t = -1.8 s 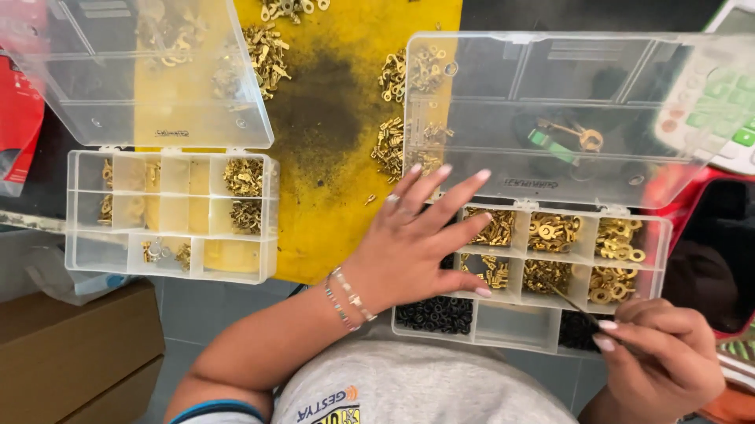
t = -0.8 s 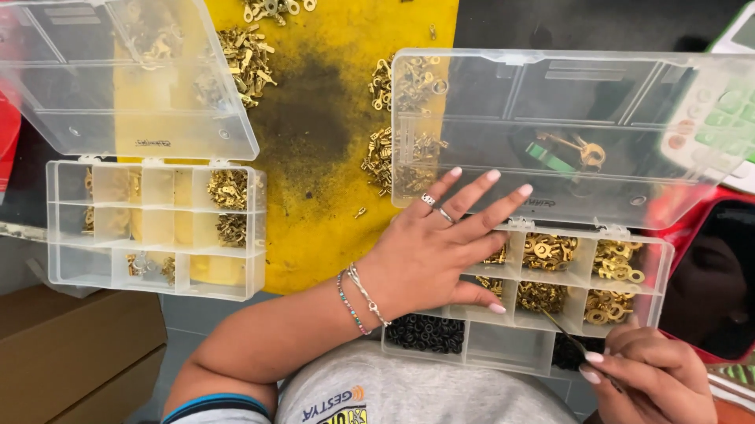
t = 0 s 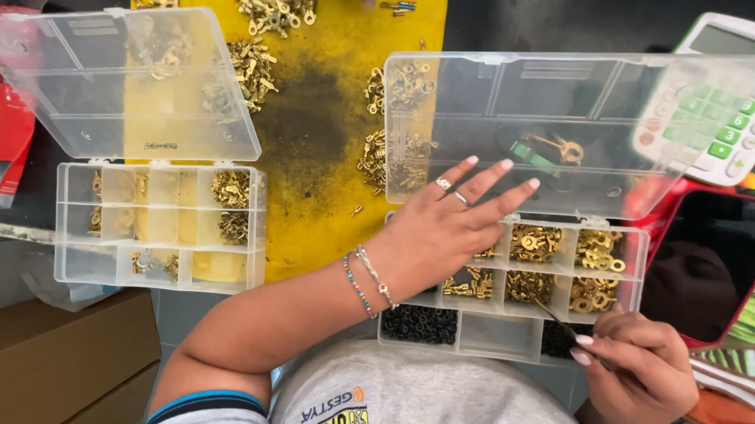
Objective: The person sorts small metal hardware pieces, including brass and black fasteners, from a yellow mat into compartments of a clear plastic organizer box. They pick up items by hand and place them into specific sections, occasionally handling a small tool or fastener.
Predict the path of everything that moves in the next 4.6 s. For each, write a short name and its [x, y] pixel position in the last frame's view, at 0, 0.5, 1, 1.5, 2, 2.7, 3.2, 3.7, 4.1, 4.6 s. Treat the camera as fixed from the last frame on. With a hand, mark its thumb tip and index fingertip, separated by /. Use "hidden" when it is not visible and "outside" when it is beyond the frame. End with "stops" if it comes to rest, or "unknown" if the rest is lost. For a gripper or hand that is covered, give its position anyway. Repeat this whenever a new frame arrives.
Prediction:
dark metal tweezers: [572, 334] [573, 338] [569, 333] [575, 335] [530, 301] [496, 332] [520, 338] [507, 350] [467, 338] [412, 381]
small brass terminal: hidden hidden hidden hidden [503, 292] [508, 315] [551, 310] [477, 335] [440, 339] [383, 396]
left hand: [479, 237]/[491, 237] [502, 231]/[493, 238] [497, 232]/[487, 237] [480, 246]/[475, 240] [496, 285]/[498, 283] [496, 324]/[498, 311] [478, 263]/[480, 256] [476, 335]/[483, 325] [421, 358]/[427, 341] [367, 414]/[376, 388]
right hand: [572, 343]/[589, 333] [573, 347]/[588, 337] [575, 343]/[585, 333] [563, 330]/[578, 323] [509, 294]/[517, 281] [507, 310]/[516, 312] [533, 315]/[546, 313] [492, 331]/[495, 324] [476, 342]/[465, 332] [431, 395]/[416, 375]

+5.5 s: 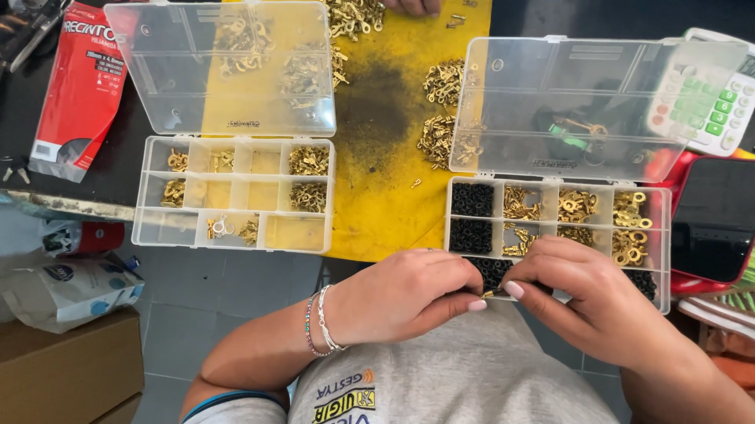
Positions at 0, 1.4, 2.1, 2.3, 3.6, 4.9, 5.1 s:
dark metal tweezers: [503, 289] [579, 245] [595, 276] [598, 275] [540, 255] [610, 270] [612, 273]
small brass terminal: [488, 293] hidden hidden hidden hidden [445, 40] [445, 40]
left hand: [481, 308]/[475, 295] [431, 66]/[432, 75] [411, 42]/[403, 45] [394, 45]/[387, 51] [463, 235]/[458, 230] [541, 252]/[505, 204] [538, 249]/[506, 200]
right hand: [511, 287]/[505, 290] [597, 245]/[584, 242] [610, 267]/[596, 264] [613, 268]/[597, 263] [553, 260]/[537, 272] [615, 268]/[604, 264] [618, 271]/[607, 266]

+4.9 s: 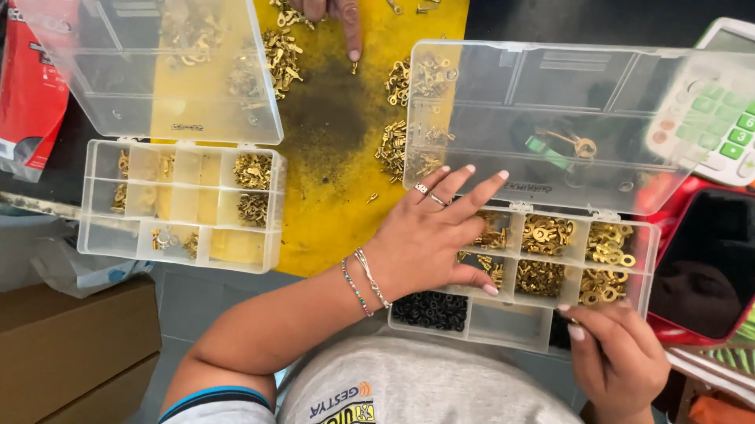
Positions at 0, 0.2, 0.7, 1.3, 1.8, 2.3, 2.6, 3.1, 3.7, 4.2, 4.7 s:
dark metal tweezers: [573, 322] [575, 325] [580, 327] [580, 332] [583, 335] [580, 333] stops
left hand: [497, 293]/[466, 233] [494, 290]/[465, 229] [481, 285]/[463, 224] [486, 289]/[473, 225] [490, 286]/[477, 227] [488, 284]/[471, 228] [489, 281]/[463, 233] [493, 282]/[472, 225] [485, 285]/[477, 233] [488, 293]/[471, 244] [492, 287]/[487, 228]
right hand: [578, 321]/[569, 312] [581, 325]/[572, 315] [587, 326]/[575, 316] [587, 330]/[573, 320] [589, 335]/[573, 322] [587, 336]/[575, 322] [586, 331]/[573, 320] stops

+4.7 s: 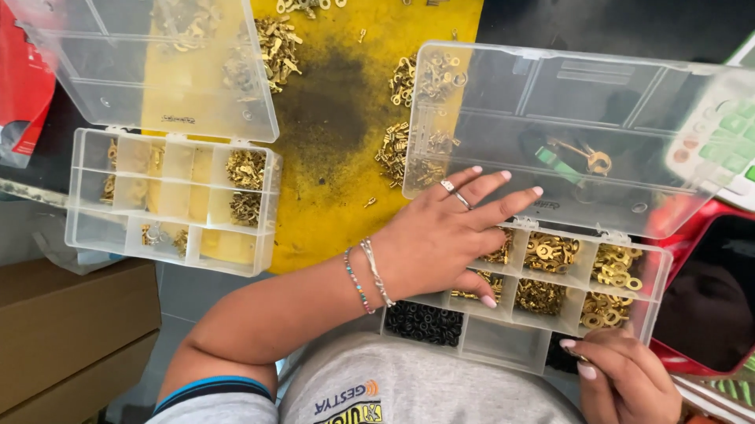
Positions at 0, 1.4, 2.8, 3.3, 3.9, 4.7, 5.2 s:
dark metal tweezers: [578, 356] [577, 351] [566, 339] [568, 329] [570, 318] [556, 331] [550, 353]
left hand: [489, 306]/[487, 245] [510, 241]/[514, 232] [357, 131]/[363, 107] [359, 246]/[360, 230] [358, 243]/[359, 233] [379, 155]/[379, 122] [476, 251]/[480, 268]
right hand: [589, 357]/[575, 345] [587, 353]/[575, 339] [575, 345]/[571, 333] [578, 338]/[576, 327] [579, 327]/[578, 321] [565, 342]/[563, 329] [556, 360]/[551, 343]

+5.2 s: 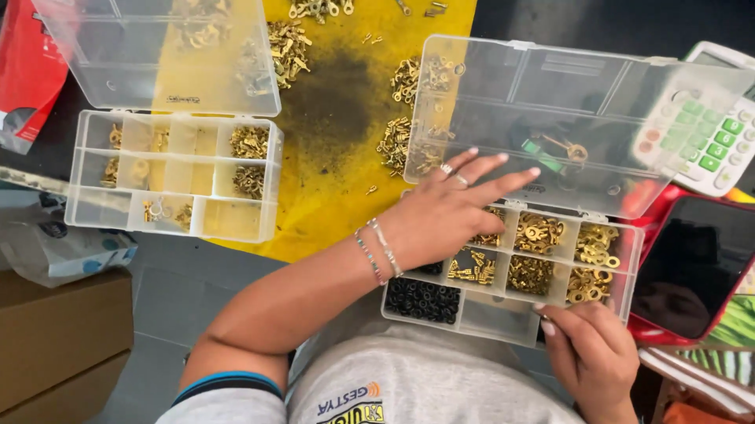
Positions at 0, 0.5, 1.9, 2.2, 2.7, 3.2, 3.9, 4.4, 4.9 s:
dark metal tweezers: [544, 316] [545, 312] [553, 315] [554, 312] [555, 321] stops
left hand: [473, 225]/[477, 242] [490, 223]/[491, 234] [503, 223]/[483, 227] [498, 220]/[489, 228] [494, 226]/[481, 237] [496, 219]/[487, 223] [493, 279]/[481, 216] [483, 275]/[474, 216] [469, 267]/[471, 205]

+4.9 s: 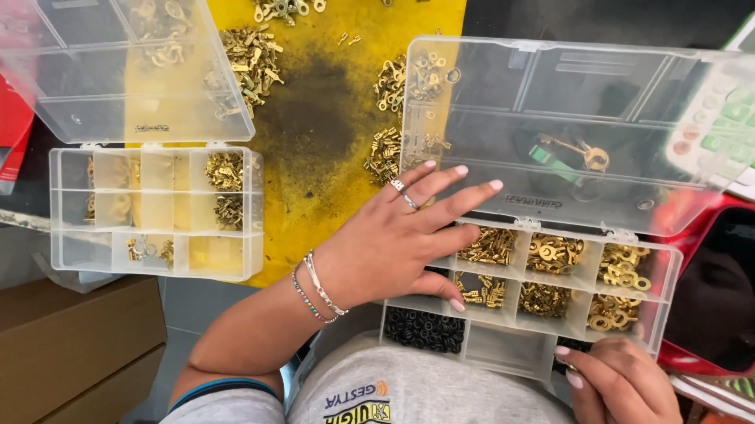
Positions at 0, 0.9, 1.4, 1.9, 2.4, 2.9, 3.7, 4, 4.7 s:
dark metal tweezers: [570, 367] [570, 372] [570, 367] [567, 369] [566, 370] [564, 379] [569, 394] [570, 395] [572, 369]
left hand: [467, 307]/[467, 234] [464, 316]/[459, 245] [468, 316]/[464, 239] [469, 316]/[486, 235] [475, 318]/[500, 232] [477, 316]/[481, 235] [478, 319]/[475, 237] [473, 326]/[459, 253] [447, 325]/[481, 240]
right hand: [574, 366]/[565, 348] [574, 372]/[567, 353] [574, 371]/[567, 351] [571, 369]/[565, 353] [570, 371]/[563, 351] [565, 379]/[559, 353] [573, 395]/[564, 371] [575, 395]/[566, 372] [572, 370]/[565, 349]

